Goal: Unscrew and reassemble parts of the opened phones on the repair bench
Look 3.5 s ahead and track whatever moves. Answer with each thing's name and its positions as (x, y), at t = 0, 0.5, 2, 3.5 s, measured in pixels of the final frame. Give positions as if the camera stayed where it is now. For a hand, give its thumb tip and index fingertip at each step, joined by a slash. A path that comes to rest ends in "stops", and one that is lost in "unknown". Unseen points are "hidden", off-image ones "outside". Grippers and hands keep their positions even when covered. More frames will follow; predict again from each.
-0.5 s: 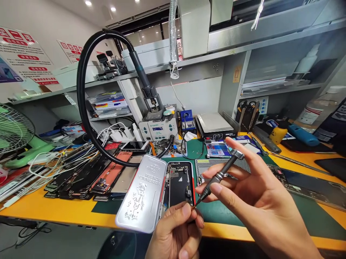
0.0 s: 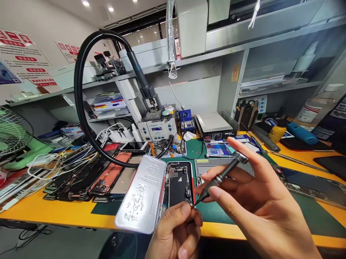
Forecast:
dark gray precision screwdriver: (217, 181) (218, 179) (224, 181) (225, 183)
right hand: (215, 184)/(230, 142) (215, 182)/(229, 141) (222, 181)/(238, 142) (223, 182)/(238, 144)

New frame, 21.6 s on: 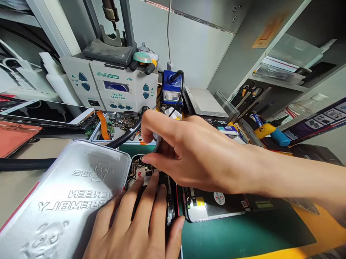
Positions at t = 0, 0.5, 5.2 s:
left hand: (170, 212)/(164, 183) (171, 214)/(165, 186) (162, 192)/(181, 193)
right hand: (163, 153)/(143, 142) (148, 162)/(149, 145) unknown

